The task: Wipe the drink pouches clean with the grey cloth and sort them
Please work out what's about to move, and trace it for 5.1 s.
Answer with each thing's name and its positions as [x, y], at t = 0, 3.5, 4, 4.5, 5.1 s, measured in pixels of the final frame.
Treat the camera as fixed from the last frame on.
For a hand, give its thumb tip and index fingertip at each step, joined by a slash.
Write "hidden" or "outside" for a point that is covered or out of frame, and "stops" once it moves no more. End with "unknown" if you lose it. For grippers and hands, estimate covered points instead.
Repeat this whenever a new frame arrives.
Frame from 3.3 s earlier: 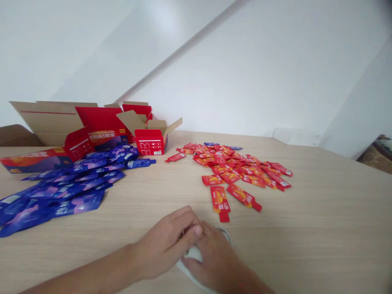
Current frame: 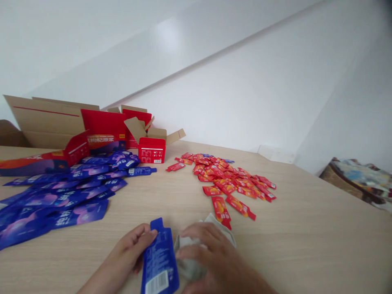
grey cloth: [202, 243] [197, 226] [172, 270] outside [210, 208]
blue drink pouch: [159, 260] [185, 284] [185, 272] [186, 262] [190, 283]
left hand: [161, 231]/[152, 246] outside unknown
right hand: outside/[180, 258] [205, 236]/[201, 227] [191, 270]/[186, 254] outside [213, 217]/[214, 213]

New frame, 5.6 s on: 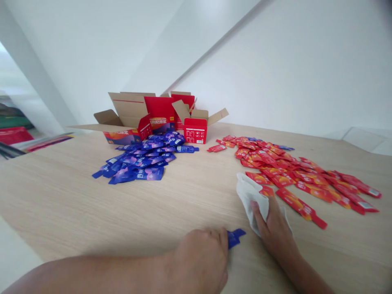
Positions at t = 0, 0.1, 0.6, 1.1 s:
blue drink pouch: [232, 239] [229, 236] [162, 169] [156, 139]
left hand: [221, 268]/[226, 250] [218, 254]/[220, 250] [167, 164]/[168, 168] [156, 128]/[157, 131]
right hand: [254, 204]/[258, 198] [254, 205]/[257, 198] [253, 207]/[253, 197] [252, 214]/[249, 204]

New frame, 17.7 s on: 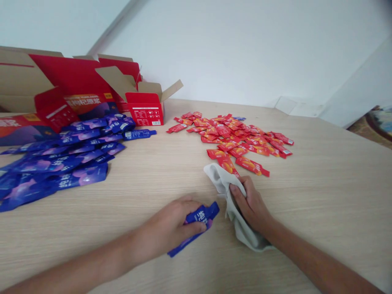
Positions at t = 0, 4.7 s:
grey cloth: [233, 203] [222, 196]
right hand: [233, 187]/[232, 186] [218, 184]/[222, 182]

